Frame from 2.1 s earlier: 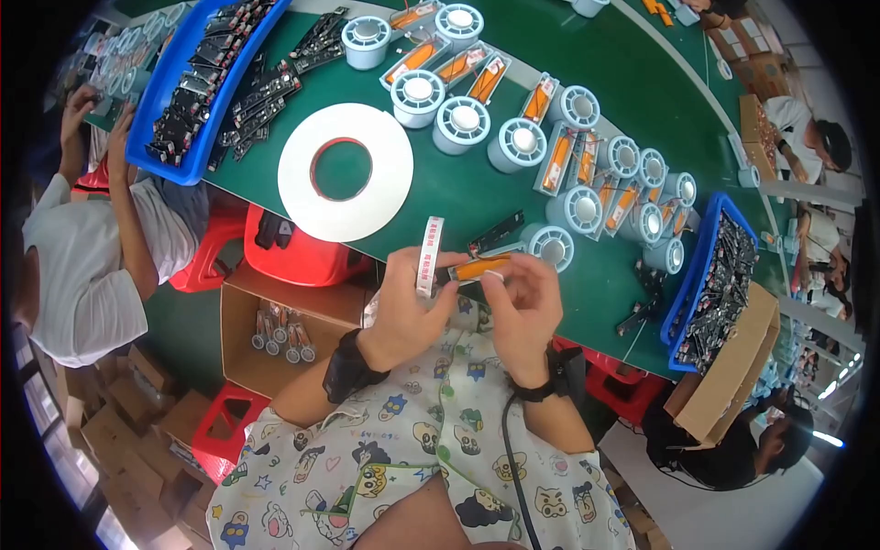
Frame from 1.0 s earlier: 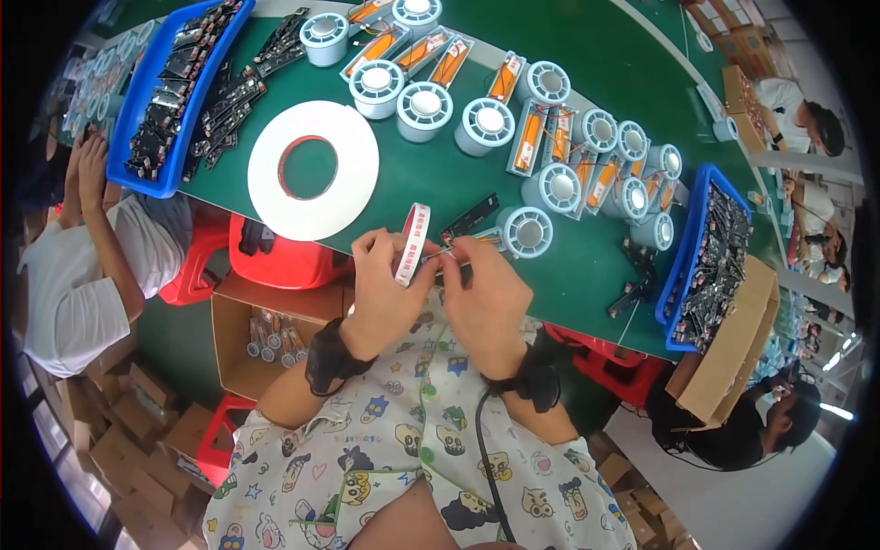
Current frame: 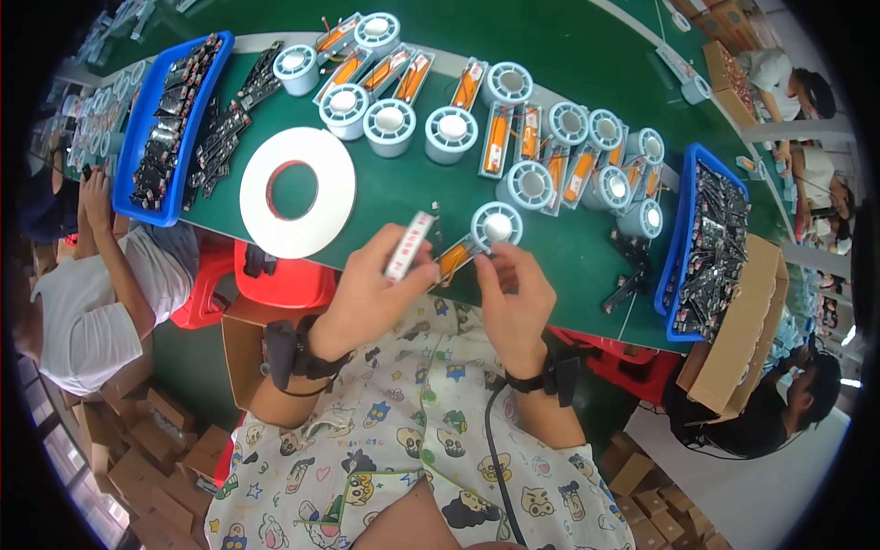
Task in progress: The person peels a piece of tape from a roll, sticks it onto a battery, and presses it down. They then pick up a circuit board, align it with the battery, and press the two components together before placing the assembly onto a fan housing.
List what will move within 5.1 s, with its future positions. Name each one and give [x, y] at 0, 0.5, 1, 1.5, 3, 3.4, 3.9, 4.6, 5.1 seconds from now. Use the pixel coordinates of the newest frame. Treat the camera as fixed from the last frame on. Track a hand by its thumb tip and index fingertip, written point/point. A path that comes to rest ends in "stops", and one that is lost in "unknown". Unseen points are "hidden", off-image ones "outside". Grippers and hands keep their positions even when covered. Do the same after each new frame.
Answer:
thin tape roll with red print: [408, 247] [372, 220] [471, 237] [550, 81] outside outside outside outside outside
left hand: [432, 272]/[428, 253] [386, 248]/[400, 214] [475, 307]/[505, 258] [552, 158]/[580, 107] outside outside outside [581, 23]/outside [566, 13]/[583, 17]
right hand: [483, 259]/[496, 249] [478, 283]/[482, 274] [502, 276]/[501, 259] [584, 155]/[601, 109] outside outside outside [598, 30]/[614, 13] [663, 55]/[701, 47]

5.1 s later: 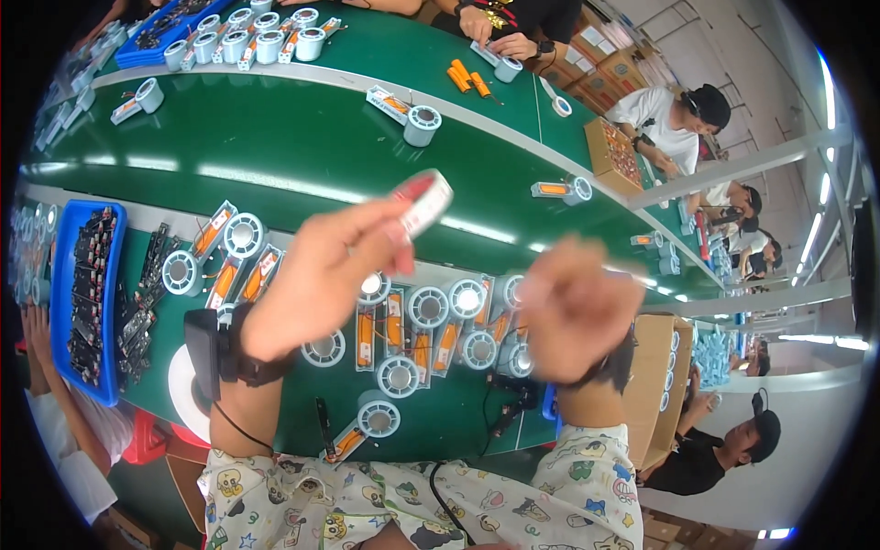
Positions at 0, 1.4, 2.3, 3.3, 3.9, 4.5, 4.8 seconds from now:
thin tape roll with red print: [419, 206] [413, 230] [470, 274] [423, 216] [429, 223] [426, 226] [420, 227]
light blue fan housing with orange battery: [646, 241] [646, 241] [646, 241] [605, 218] [594, 213] [590, 208] [589, 205]
left hand: [403, 247]/[426, 230] [414, 263]/[432, 219] [433, 303]/[465, 274] [412, 255]/[430, 216] [419, 265]/[437, 229] [419, 277]/[444, 230] [419, 289]/[443, 236]
right hand: [510, 259]/[552, 248] [488, 217]/[492, 198] [462, 320]/[458, 320] [602, 210]/[609, 201] [593, 209]/[600, 200] [591, 205]/[596, 200] [576, 204]/[576, 199]

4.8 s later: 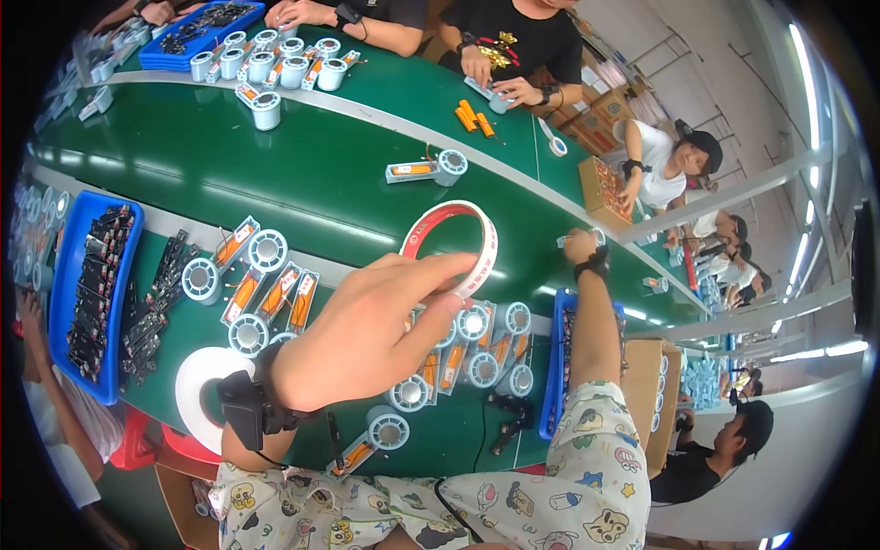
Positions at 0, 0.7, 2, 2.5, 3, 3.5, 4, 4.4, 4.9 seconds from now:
thin tape roll with red print: [448, 250] [448, 246] [479, 296] [473, 307] [505, 394] [477, 288] [502, 317] [511, 302] [463, 284]
small white tape piece: hidden hidden hidden [547, 300] [552, 354] [552, 226] [523, 259] [542, 260] hidden
light blue fan housing with orange battery: [580, 239] [420, 175] stops
left hand: [445, 302]/[467, 258] [448, 290]/[473, 245] [455, 321]/[490, 278] [462, 320]/[480, 278] [497, 445]/[523, 413] [467, 349]/[470, 330] [487, 357]/[484, 331] [482, 364]/[489, 338] [453, 334]/[461, 259]
right hand: [568, 239]/[568, 234] [471, 289]/[480, 258] [480, 330]/[485, 322] [502, 357]/[541, 317] [514, 395]/[562, 364] [552, 230]/[554, 217] [518, 296]/[535, 241] [558, 276]/[566, 241] [616, 253]/[620, 246]

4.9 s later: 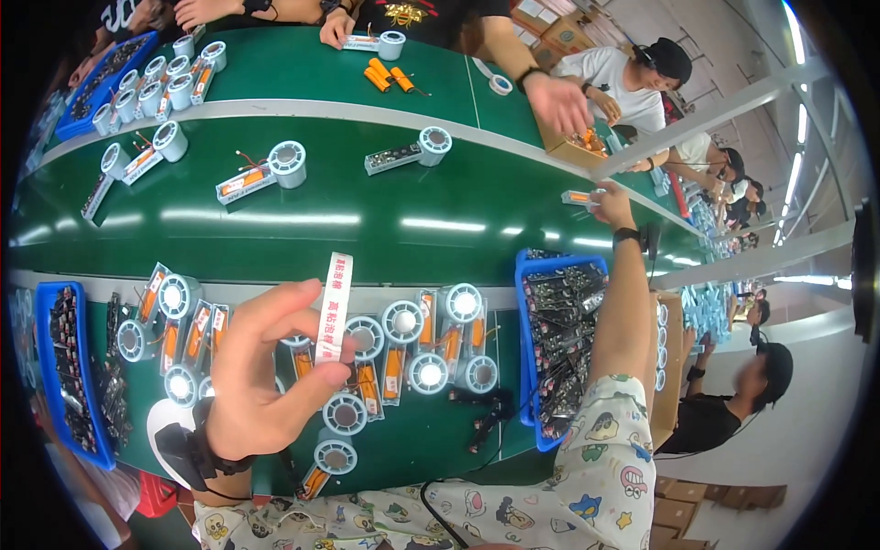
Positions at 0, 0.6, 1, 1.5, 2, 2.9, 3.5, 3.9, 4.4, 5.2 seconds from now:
thin tape roll with red print: [333, 309] [343, 309] [354, 316] [369, 347] outside [368, 484] [393, 496] [455, 513] [460, 466] [430, 478]
large white tape roll: [181, 437] [181, 437] [181, 437] [181, 437] [181, 437] [157, 419] [168, 433] stops
white tape strip with red print: hidden hidden hidden hidden hidden hidden hidden [378, 508] [400, 512] [306, 467]
left hand: [341, 370]/[314, 282] [348, 363]/[338, 292] [354, 374]/[345, 300] [384, 414]/[366, 348] outside [113, 447]/[121, 426] [361, 508]/[355, 496] [338, 495]/[336, 482] [379, 547]/[388, 531] [382, 506]/[377, 502]
right hand: [592, 194]/[596, 186] [565, 200]/[568, 193] [574, 185]/[576, 176] [751, 255]/[749, 209] outside/[430, 538] [380, 479]/[365, 462] [386, 503]/[393, 496] [487, 509]/[502, 505] [476, 452]/[481, 442] [454, 466]/[462, 453]

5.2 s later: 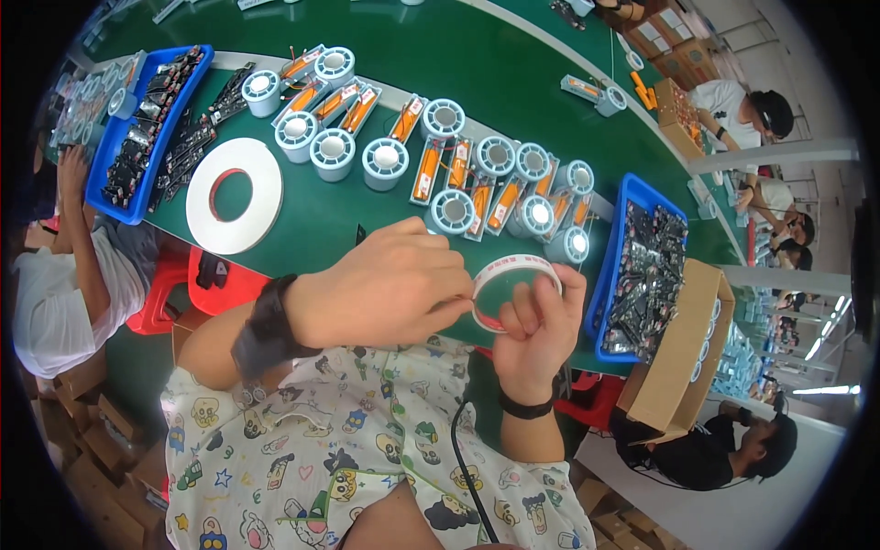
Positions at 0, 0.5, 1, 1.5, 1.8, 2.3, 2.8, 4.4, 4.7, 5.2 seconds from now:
thin tape roll with red print: [517, 293] [583, 84] [565, 20] outside outside outside hidden hidden hidden hidden
black circuit board: [355, 254] [355, 254] [355, 254] [355, 254] [355, 254] [355, 254] [364, 262] [382, 264] [384, 266] [394, 275]
white tape strip with red print: [413, 210] [376, 133] [340, 145] [402, 104] [439, 194] [472, 291] [475, 295] [427, 274] [426, 273] [436, 272]
left hand: [453, 309]/[454, 298] [382, 148]/[390, 125] [333, 160]/[338, 142] [393, 130]/[385, 102] [367, 193]/[349, 165] [279, 251]/[279, 212] [366, 286]/[380, 264] [365, 272]/[399, 266] [367, 273]/[399, 269] [369, 285]/[402, 276]
right hand: [545, 287]/[560, 273] [599, 88]/[596, 81] [592, 17]/[590, 30] [408, 136]/[404, 105] [417, 228]/[411, 204] [457, 296]/[458, 281] [453, 310]/[467, 286] [404, 286]/[422, 291] [403, 287]/[423, 288] [407, 291]/[428, 284]

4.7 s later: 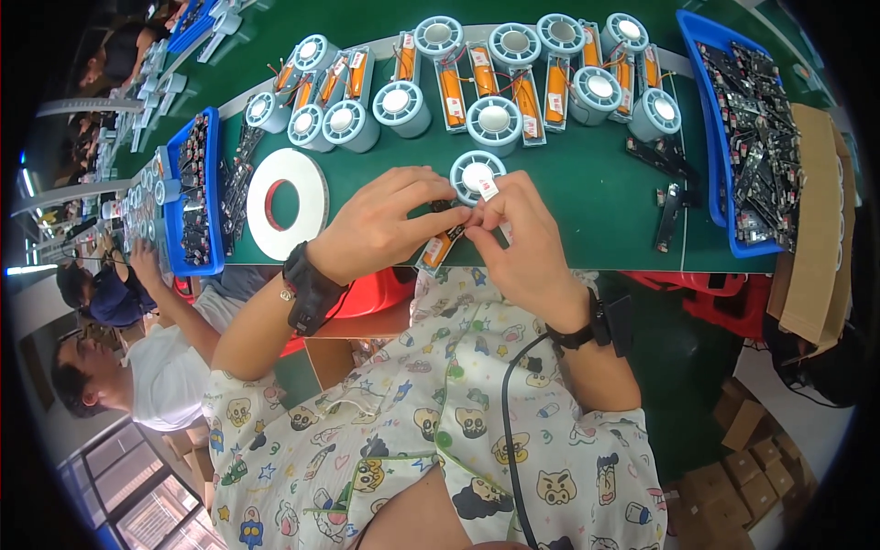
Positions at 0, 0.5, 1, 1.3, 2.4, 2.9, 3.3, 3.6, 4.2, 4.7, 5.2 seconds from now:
black circuit board: [440, 212] [453, 218] [454, 219] [454, 220] [435, 223] [452, 221] [456, 209] [449, 218] [438, 235] stops
white tape strip with red print: [495, 203] [505, 198] [509, 193] [520, 201] [486, 209] [493, 190] [509, 209] [508, 156] outside outside outside
left hand: [432, 226]/[460, 210] [438, 238]/[466, 216] [448, 241]/[472, 220] [442, 238]/[455, 209] [449, 238]/[451, 201] [459, 236]/[464, 202] [454, 233]/[452, 190] [484, 190]/[480, 160] outside outside outside
right hand: [478, 227]/[495, 221] [483, 230]/[498, 215] [492, 232]/[506, 224] [499, 231]/[508, 197] [463, 224]/[467, 203] [484, 212]/[465, 191] [510, 224]/[525, 182] [517, 164]/[526, 114] [473, 7]/outside outside outside

